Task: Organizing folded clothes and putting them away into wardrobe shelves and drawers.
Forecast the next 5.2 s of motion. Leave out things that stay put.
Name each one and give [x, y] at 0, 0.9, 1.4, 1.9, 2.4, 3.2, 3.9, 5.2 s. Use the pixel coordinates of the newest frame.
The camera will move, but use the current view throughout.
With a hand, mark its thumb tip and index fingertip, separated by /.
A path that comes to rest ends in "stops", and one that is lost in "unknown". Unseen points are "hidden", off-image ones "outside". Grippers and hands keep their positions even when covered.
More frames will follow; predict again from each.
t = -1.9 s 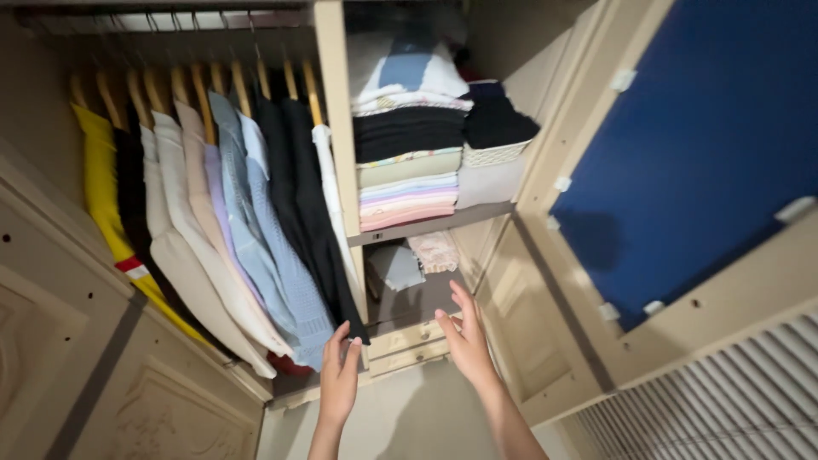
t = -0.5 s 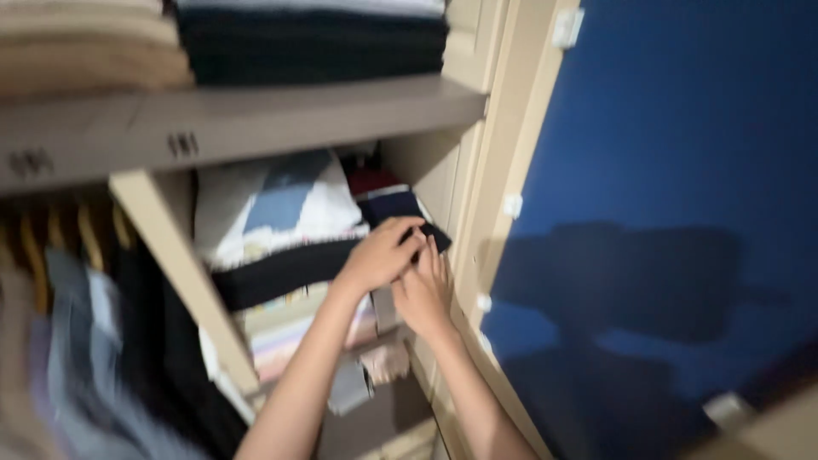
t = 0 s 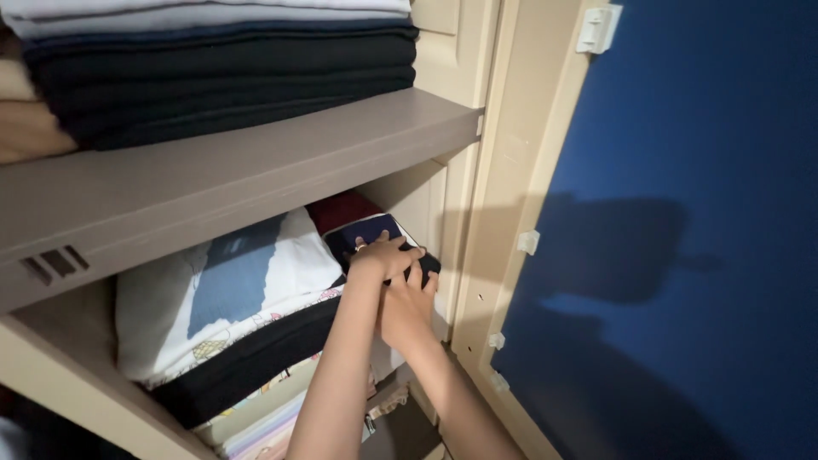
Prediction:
left hand: [422, 251]/[404, 236] [494, 336]/[478, 297] outside unknown
right hand: [367, 300]/[372, 270] [497, 410]/[490, 373] unknown

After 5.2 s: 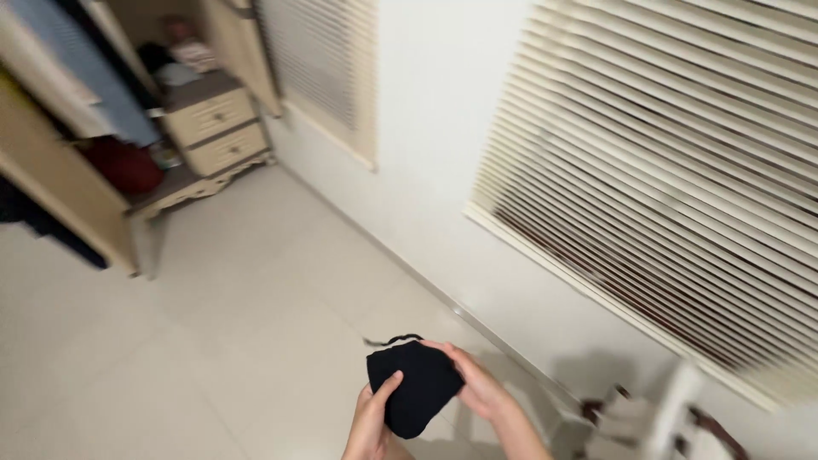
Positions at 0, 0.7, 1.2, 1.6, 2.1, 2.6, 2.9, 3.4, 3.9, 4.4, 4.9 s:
small black cap with ties: [414, 383] [175, 178] [142, 77] [167, 27] outside outside outside outside outside outside outside
left hand: [394, 370]/[401, 364] [160, 218]/[195, 200] [141, 119]/[162, 119] [155, 44]/[166, 42] outside outside outside outside stops
right hand: [455, 341]/[429, 337] [172, 167]/[169, 159] [152, 77]/[157, 77] [178, 26]/[180, 26] outside outside outside outside outside outside outside

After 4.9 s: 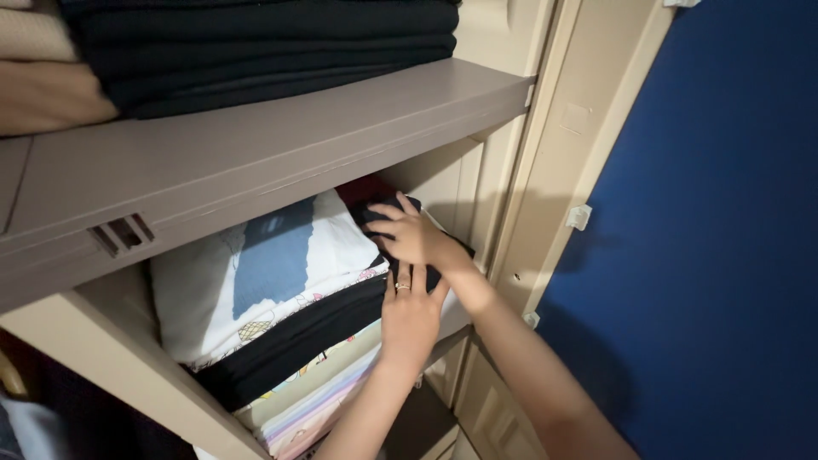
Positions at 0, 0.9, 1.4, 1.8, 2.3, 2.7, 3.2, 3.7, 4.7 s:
small black cap with ties: [383, 215] [401, 246] stops
left hand: [434, 293]/[441, 266] outside unknown
right hand: [386, 238]/[371, 223] outside unknown

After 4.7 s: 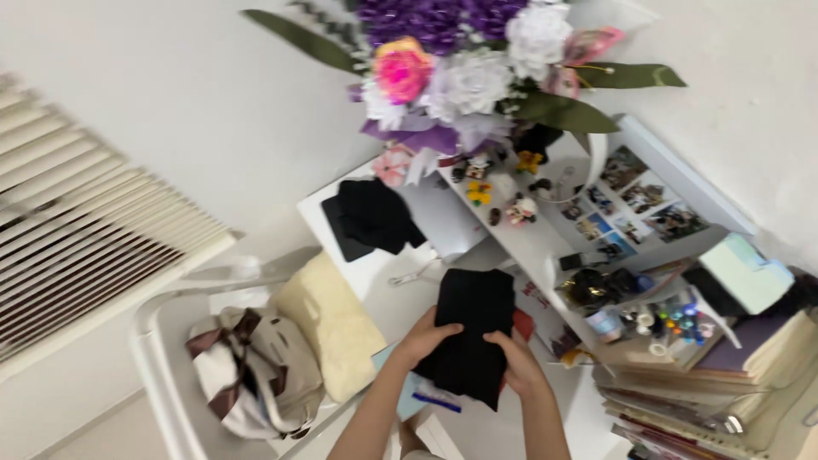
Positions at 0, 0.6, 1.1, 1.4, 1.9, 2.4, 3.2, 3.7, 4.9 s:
folded black garment: [469, 335] [304, 410] outside outside hidden hidden hidden hidden hidden
left hand: [463, 329]/[454, 313] [268, 387]/[307, 372] outside outside unknown
right hand: [491, 334]/[489, 316] [333, 382]/[329, 369] outside outside outside unknown

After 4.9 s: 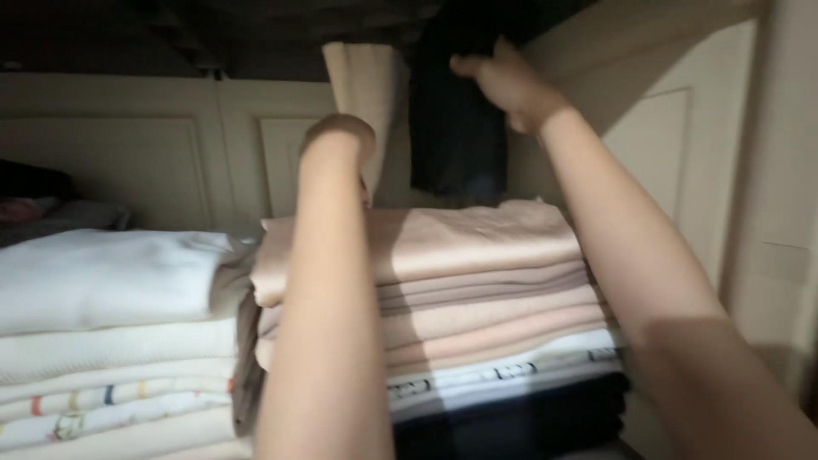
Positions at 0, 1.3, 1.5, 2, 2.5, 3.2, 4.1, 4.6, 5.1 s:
folded black garment: [460, 115] [475, 203] [475, 203] [475, 203] [475, 203] hidden hidden hidden hidden
folded beige cloth: [367, 92] [423, 196] [414, 191] [415, 192] [407, 187] [394, 188] [415, 192] [431, 194] [431, 194]
folded pink satin cloth: [428, 243] [428, 243] [428, 243] [428, 243] [428, 243] [428, 243] [420, 216] [443, 223] [443, 223]
left hand: [351, 147]/[356, 166] [414, 184]/[397, 195] [407, 212]/[390, 219] [386, 229]/[366, 229] [379, 210]/[349, 208] [380, 210]/[343, 216] [327, 195]/[321, 182] [420, 165]/[368, 162] [356, 192]/[336, 195]
right hand: [459, 65]/[465, 43] [450, 209]/[446, 156] [465, 230]/[448, 203] [473, 208]/[465, 183] [484, 181]/[475, 179] [436, 197]/[450, 187] [518, 186]/[514, 179] [489, 153]/[475, 150] [518, 162]/[510, 172]

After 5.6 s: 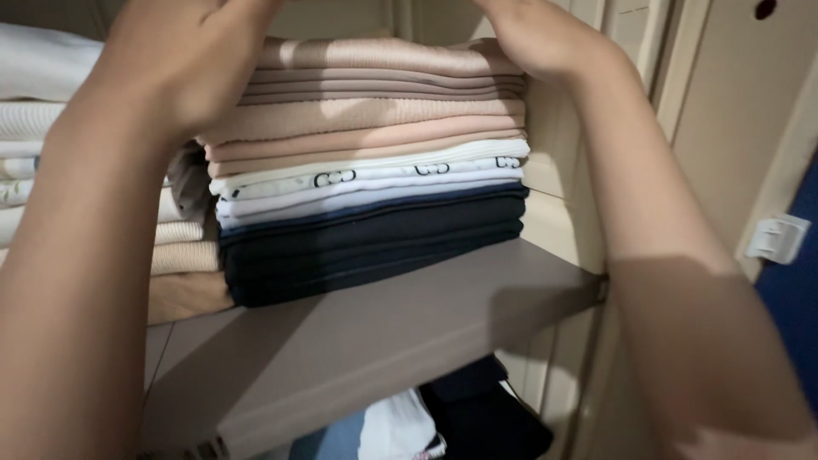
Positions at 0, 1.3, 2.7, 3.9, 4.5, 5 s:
left hand: outside/[276, 15] outside unknown
right hand: [470, 1]/[468, 15] outside unknown

